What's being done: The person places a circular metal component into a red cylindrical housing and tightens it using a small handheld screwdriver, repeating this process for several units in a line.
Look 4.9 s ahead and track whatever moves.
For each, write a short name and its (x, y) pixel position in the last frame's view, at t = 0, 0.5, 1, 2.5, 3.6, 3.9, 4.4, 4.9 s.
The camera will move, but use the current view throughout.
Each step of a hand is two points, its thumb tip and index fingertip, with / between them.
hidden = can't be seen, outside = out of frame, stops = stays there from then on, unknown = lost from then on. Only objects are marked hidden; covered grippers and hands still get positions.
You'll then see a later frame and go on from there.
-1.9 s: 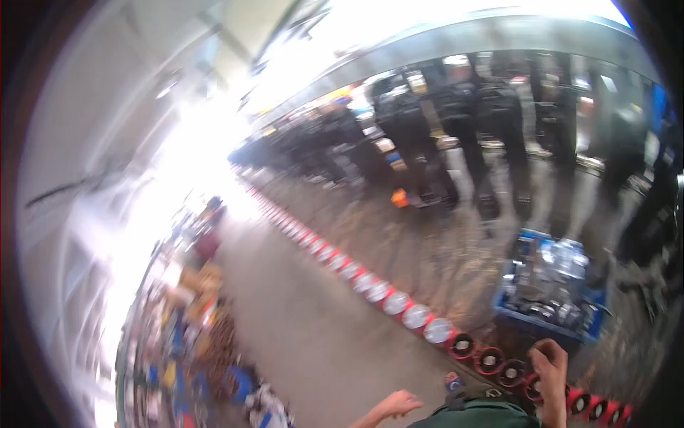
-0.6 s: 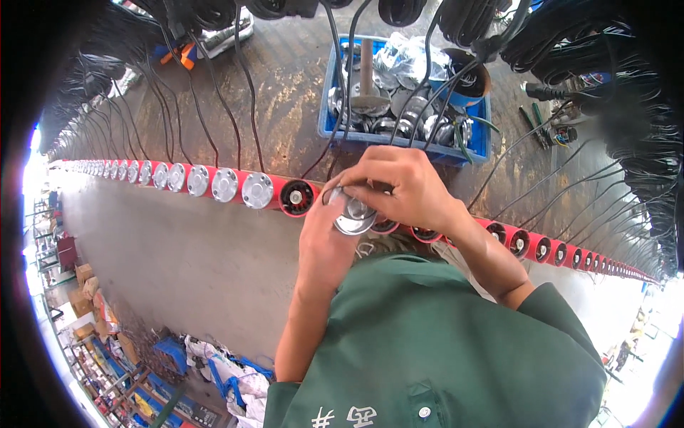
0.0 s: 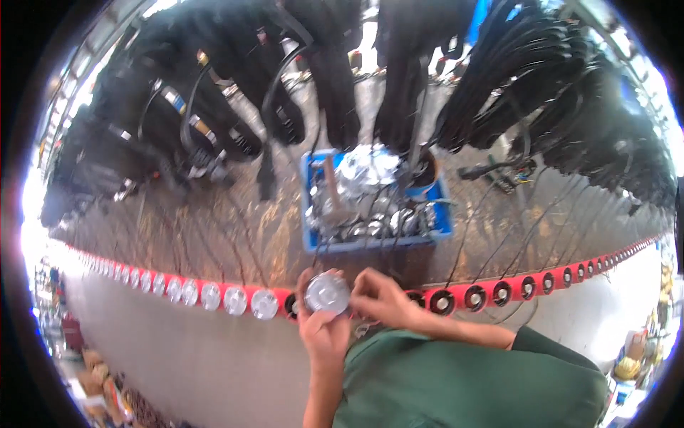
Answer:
round silver metal end cap: (327, 294) (317, 305) (286, 358) (288, 348) (295, 346) (295, 346) (301, 338) (302, 309)
left hand: (331, 313)/(308, 269) (300, 316)/(294, 282) (271, 364)/(264, 346) (281, 349)/(278, 334) (288, 347)/(283, 330) (286, 346)/(281, 330) (285, 339)/(300, 324) (317, 318)/(277, 300)
right hand: (349, 300)/(354, 294) (427, 173)/(428, 168) (431, 170)/(430, 164) (313, 312)/(300, 301) (310, 313)/(299, 302) (309, 313)/(296, 300) (319, 337)/(303, 329) (311, 299)/(310, 291)

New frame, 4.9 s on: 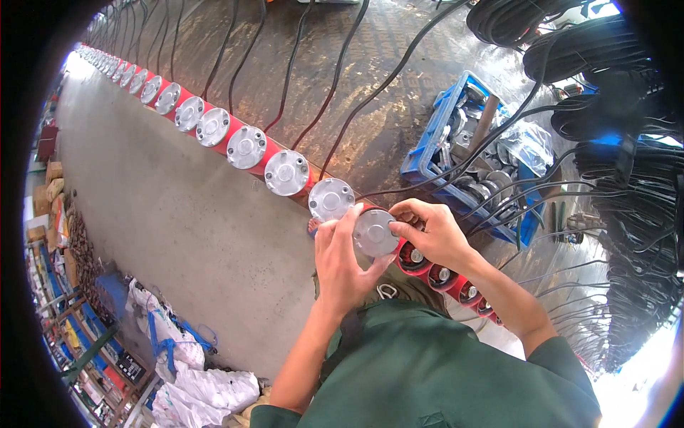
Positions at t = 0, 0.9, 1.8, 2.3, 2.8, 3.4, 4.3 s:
round silver metal end cap: (375, 233) (376, 230) (374, 231) (371, 231) (372, 229) (374, 229) (389, 242)
left hand: (388, 254)/(359, 208) (387, 251)/(355, 209) (386, 251)/(360, 207) (386, 252)/(354, 212) (383, 249)/(360, 212) (381, 250)/(346, 230) (405, 251)/(358, 219)
right hand: (392, 226)/(392, 215) (400, 232)/(393, 217) (393, 235)/(390, 219) (392, 233)/(389, 218) (396, 231)/(390, 219) (365, 190)/(364, 186) (380, 198)/(371, 193)

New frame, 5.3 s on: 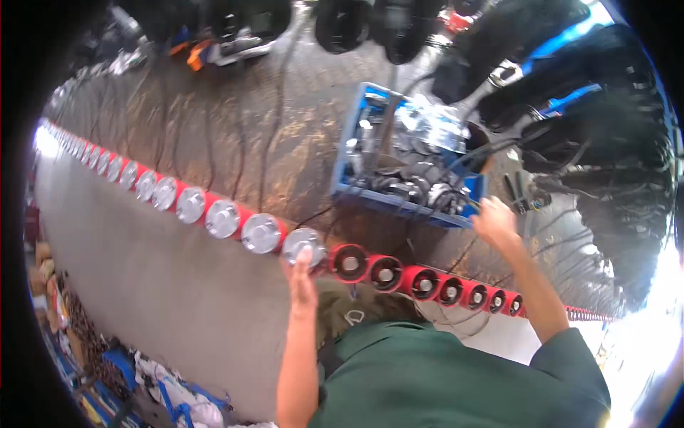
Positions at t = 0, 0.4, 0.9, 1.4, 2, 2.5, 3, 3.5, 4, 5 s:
green-handled pliers: (473, 204) (357, 234) (335, 227) (351, 208) (352, 245) (305, 236) (275, 274) (473, 212) (473, 203) (473, 203)
left hand: (304, 251)/(298, 241) (328, 246)/(305, 239) (344, 243)/(307, 241) (342, 243)/(303, 241) (342, 243)/(305, 240) (342, 241)/(303, 238) (345, 241)/(304, 236) (359, 237)/(350, 234) (385, 184)/(380, 181) (445, 259)/(438, 207)
right hand: (474, 219)/(483, 206) (397, 245)/(379, 216) (378, 209)/(356, 202) (391, 254)/(382, 234) (393, 270)/(385, 242) (346, 207)/(319, 210) (304, 275)/(317, 280) (465, 237)/(480, 220) (464, 160)/(467, 156) (457, 229)/(458, 219)

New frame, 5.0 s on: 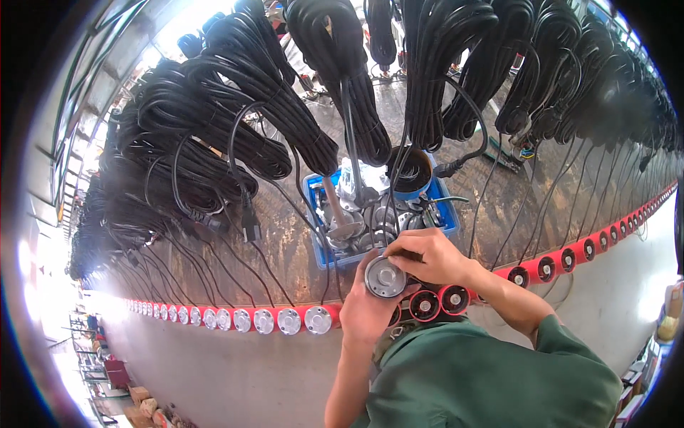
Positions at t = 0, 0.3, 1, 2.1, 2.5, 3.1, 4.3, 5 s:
round silver metal end cap: (385, 277) (389, 279) (360, 289) (314, 362) (325, 360) (332, 358) (371, 319) (360, 317)
left hand: (398, 287)/(380, 249) (392, 296)/(384, 251) (375, 306)/(338, 270) (312, 369)/(296, 353) (322, 366)/(309, 350) (329, 363)/(316, 348) (371, 342)/(351, 332) (380, 323)/(337, 316)
right hand: (393, 262)/(390, 253) (387, 263)/(386, 255) (405, 239)/(408, 233) (429, 167)/(435, 173) (367, 305)/(361, 297) (363, 321)/(353, 311) (374, 311)/(376, 303) (368, 304)/(366, 297)

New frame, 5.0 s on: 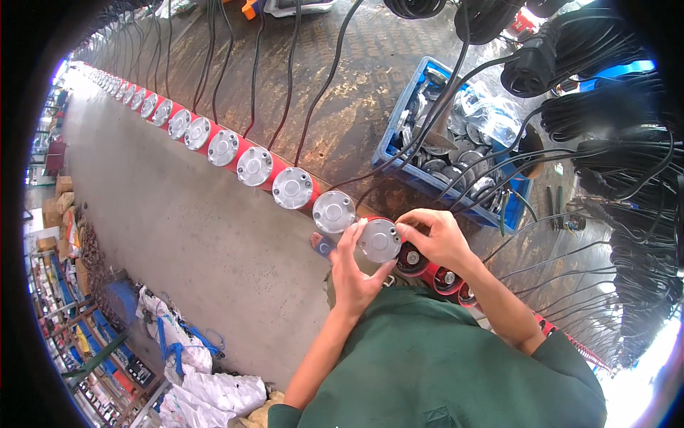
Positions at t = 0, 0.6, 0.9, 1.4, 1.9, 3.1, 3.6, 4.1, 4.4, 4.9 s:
round silver metal end cap: (379, 241) (380, 238) (379, 239) (379, 237) (380, 238) (395, 247) (397, 241) (398, 246) (394, 235) (367, 226)
left hand: (393, 262)/(355, 222) (392, 258)/(362, 224) (390, 257)/(365, 226) (387, 256)/(370, 228) (386, 255)/(354, 230) (406, 258)/(375, 218) (401, 248)/(367, 216) (409, 253)/(370, 216) (398, 245)/(365, 212) (365, 237)/(356, 213)
right hand: (400, 233)/(400, 223) (400, 243)/(397, 227) (400, 242)/(395, 228) (401, 235)/(395, 227) (374, 205)/(376, 198) (386, 208)/(384, 207) (382, 210)/(378, 206) (387, 209)/(386, 204) (381, 206)/(378, 204) (383, 259)/(395, 234)

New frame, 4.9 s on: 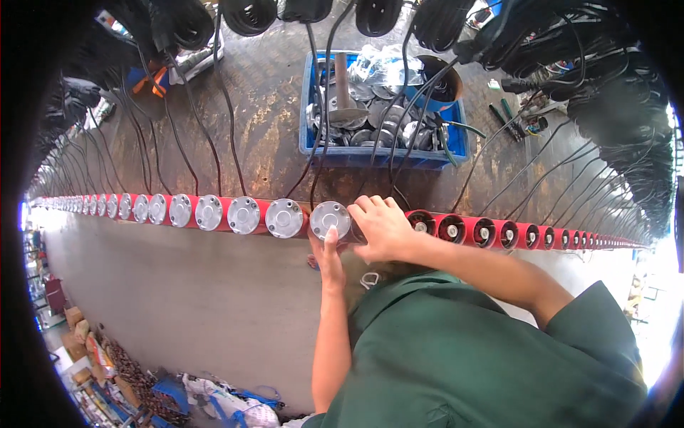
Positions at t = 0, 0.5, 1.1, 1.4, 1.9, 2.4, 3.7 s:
round silver metal end cap: (330, 220) (321, 220) (322, 215) (316, 225) (327, 221) (355, 207) (354, 199)
green-handled pliers: (451, 136) (451, 136) (451, 136) (451, 136) (454, 141) (374, 186) (320, 238)
left hand: (330, 230)/(317, 214) (321, 229)/(318, 213) (321, 225)/(315, 212) (317, 233)/(309, 225) (331, 228)/(319, 226) (354, 214)/(322, 216) (359, 209)/(326, 212)
right hand: (355, 242)/(355, 214) (347, 227)/(347, 217) (349, 230)/(352, 223) (354, 216)/(356, 186) (463, 169)/(460, 139) (423, 172)/(377, 156) (359, 261)/(366, 253)

